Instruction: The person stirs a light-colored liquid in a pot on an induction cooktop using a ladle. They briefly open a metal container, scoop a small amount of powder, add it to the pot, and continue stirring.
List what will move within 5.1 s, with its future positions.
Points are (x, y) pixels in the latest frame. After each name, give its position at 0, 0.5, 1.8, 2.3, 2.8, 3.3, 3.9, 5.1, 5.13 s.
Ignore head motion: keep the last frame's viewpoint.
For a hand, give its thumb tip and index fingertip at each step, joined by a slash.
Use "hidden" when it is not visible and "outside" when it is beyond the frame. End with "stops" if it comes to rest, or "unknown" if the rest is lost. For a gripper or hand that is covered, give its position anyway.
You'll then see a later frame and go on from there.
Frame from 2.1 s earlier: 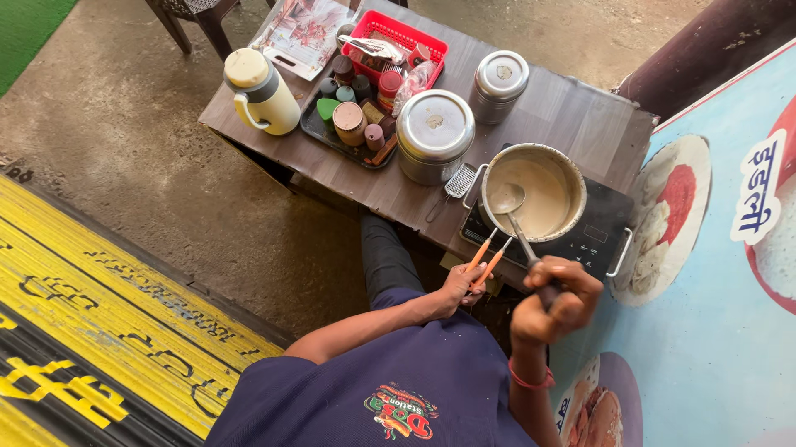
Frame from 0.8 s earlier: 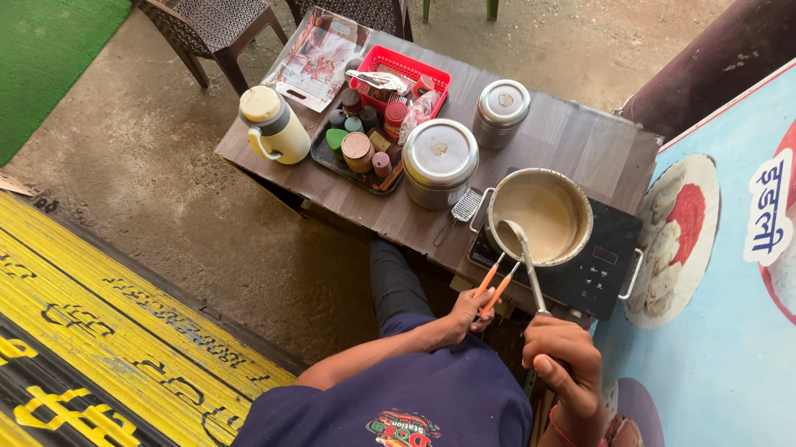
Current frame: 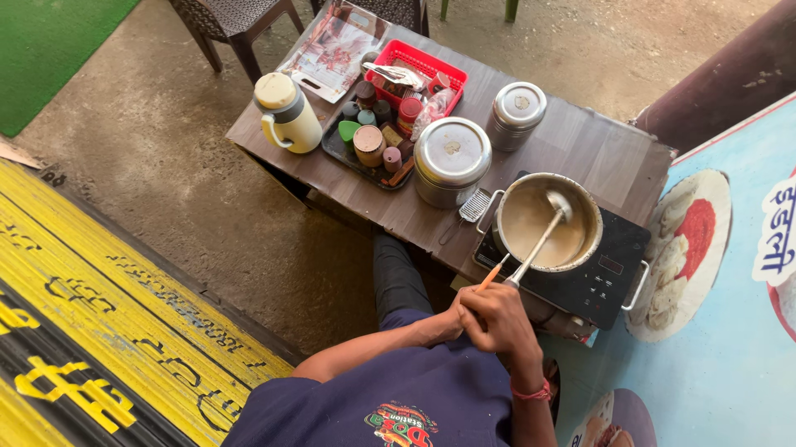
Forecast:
steel ladle with dark handle: (527, 261) (545, 295) (558, 262) (562, 293) (578, 292) (570, 282) (581, 268) (542, 277) (541, 274)
right hand: (464, 311)/(473, 311) (514, 347)/(512, 346) (536, 303)/(538, 316) (618, 349)/(606, 358) (696, 353)/(651, 348) (686, 365)/(638, 345) (672, 318)/(637, 327) (497, 359)/(517, 354) (492, 354)/(512, 350)

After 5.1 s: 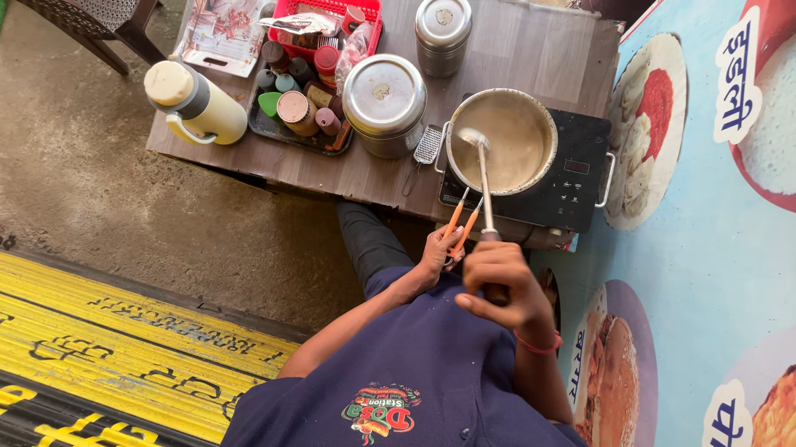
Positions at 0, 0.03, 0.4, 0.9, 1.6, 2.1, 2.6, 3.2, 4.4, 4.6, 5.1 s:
steel ladle with dark handle: (486, 209) (485, 205) (478, 192) (494, 214) (499, 222) (451, 206) (480, 215) (455, 245) (488, 254) (471, 225) (518, 214)
right hand: (460, 306)/(480, 294) (456, 303)/(475, 292) (426, 275)/(442, 269) (440, 288)/(457, 285) (557, 258)/(551, 262) (426, 269)/(430, 261) (415, 290)/(425, 286) (430, 312)/(437, 305) (541, 316)/(503, 310) (491, 289)/(468, 287) (528, 262)/(505, 258)

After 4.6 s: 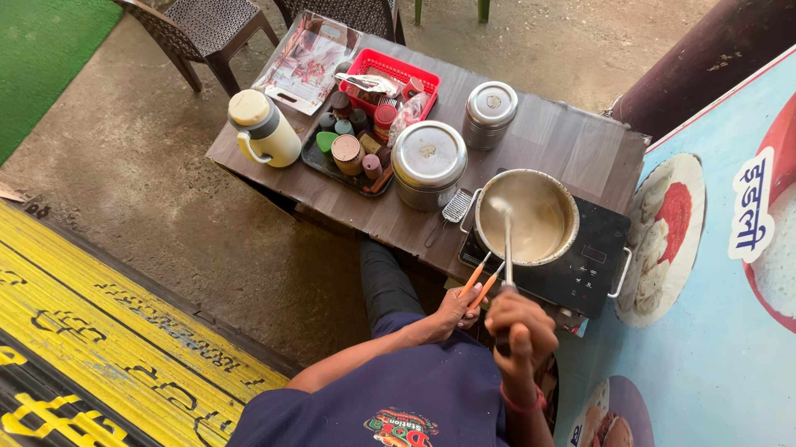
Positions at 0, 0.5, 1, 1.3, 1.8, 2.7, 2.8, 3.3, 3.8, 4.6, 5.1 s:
steel ladle with dark handle: (509, 267) (550, 268) (528, 296) (506, 264) (542, 254) (520, 256) (516, 249) (532, 269) (530, 280) (560, 259) (547, 290)
right hand: (520, 326)/(493, 324) (553, 312)/(529, 307) (535, 367)/(558, 360) (522, 320)/(497, 316) (539, 299)/(520, 300) (532, 308)/(511, 311) (501, 298)/(492, 300) (492, 309)/(487, 314) (528, 337)/(511, 342) (515, 291)/(511, 295) (561, 347)/(528, 343)

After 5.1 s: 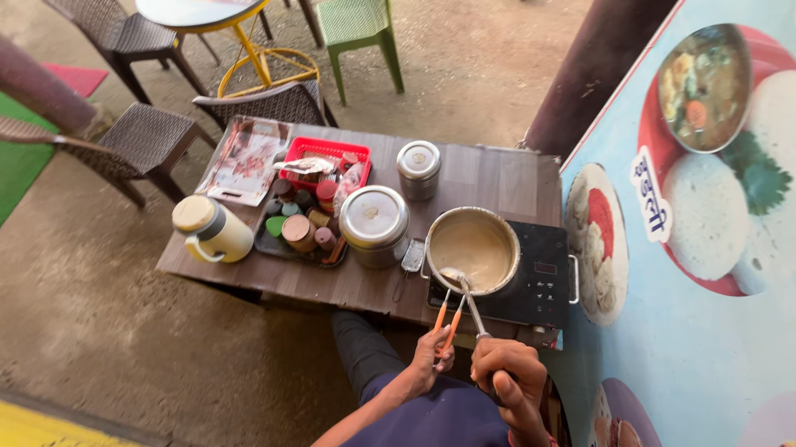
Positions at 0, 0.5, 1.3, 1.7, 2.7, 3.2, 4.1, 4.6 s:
steel ladle with dark handle: (479, 323) (475, 281) (486, 315) (452, 297) (493, 309) (462, 294) (444, 314) (446, 342)
left hand: (446, 325)/(451, 336) (442, 328)/(442, 340) (441, 327)/(446, 340) (436, 332)/(442, 337) (437, 327)/(439, 340) (438, 328)/(445, 340) (423, 334)/(430, 339) (433, 325)/(433, 336)
right hand: (500, 373)/(478, 377) (475, 320)/(471, 328) (505, 346)/(498, 358) (423, 347)/(427, 348) (546, 330)/(531, 344) (488, 348)/(475, 340) (386, 360)/(395, 365) (415, 418)/(432, 418)

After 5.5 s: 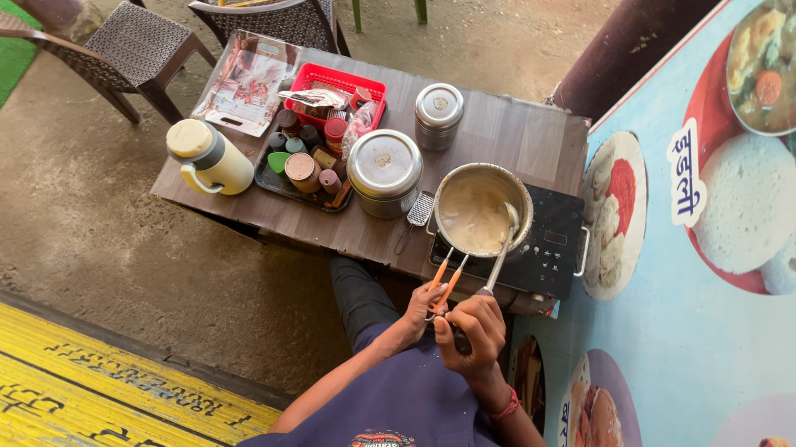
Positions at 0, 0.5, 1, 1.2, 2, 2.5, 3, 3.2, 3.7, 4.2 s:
steel ladle with dark handle: (495, 273) (492, 254) (507, 246) (506, 256) (513, 257) (478, 251) (481, 246) (477, 251) (467, 253) (521, 251)
left hand: (445, 283)/(444, 293) (448, 285)/(450, 293) (449, 283)/(449, 294) (449, 283)/(451, 294) (452, 282)/(455, 291) (449, 280)/(457, 280) (446, 280)/(450, 288) (446, 280)/(450, 285) (436, 306)/(439, 292) (449, 276)/(447, 283)
right hand: (437, 314)/(449, 316) (447, 301)/(456, 310) (528, 295)/(533, 300) (538, 312)/(541, 315) (560, 307)/(536, 313) (442, 327)/(455, 305) (451, 298)/(464, 288) (439, 325)/(455, 307) (420, 330)/(431, 318) (520, 298)/(509, 294)

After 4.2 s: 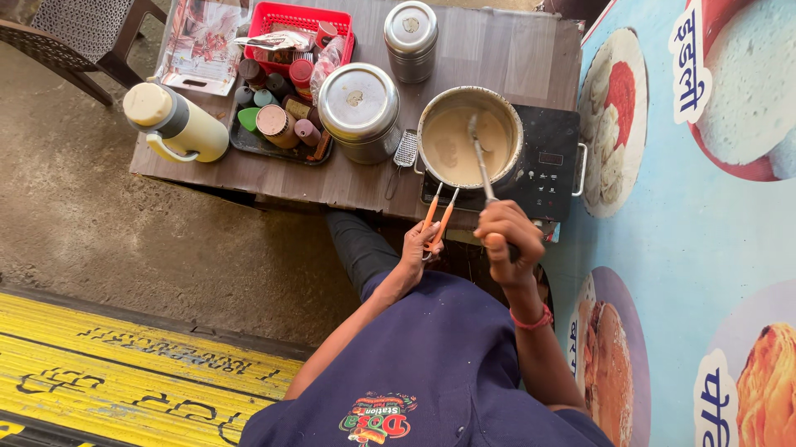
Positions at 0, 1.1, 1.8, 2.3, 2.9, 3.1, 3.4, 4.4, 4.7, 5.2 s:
steel ladle with dark handle: (486, 184) (491, 201) (503, 177) (495, 200) (534, 184) (539, 187) (529, 179) (522, 218) (520, 216) (500, 167)
orange-handled pot tongs: (437, 219) (439, 220) (478, 223) (453, 220) (452, 216) stops
metal cooking pot: (470, 137) (470, 137) (468, 140) (483, 139) stops
left hand: (436, 222)/(435, 230) (440, 226)/(443, 235) (498, 232)/(490, 237) (463, 226)/(464, 237) (454, 216)/(458, 233) (458, 215)/(462, 233) (466, 212)/(471, 231) (461, 214)/(467, 233) stops
right hand: (489, 236)/(482, 232) (460, 269)/(490, 247) (497, 245)/(523, 229) (448, 265)/(473, 256) (550, 232)/(545, 242) (574, 235)/(564, 246) (557, 227)/(550, 232) (561, 270)/(565, 287) (555, 271)/(557, 285) (508, 210)/(512, 226)

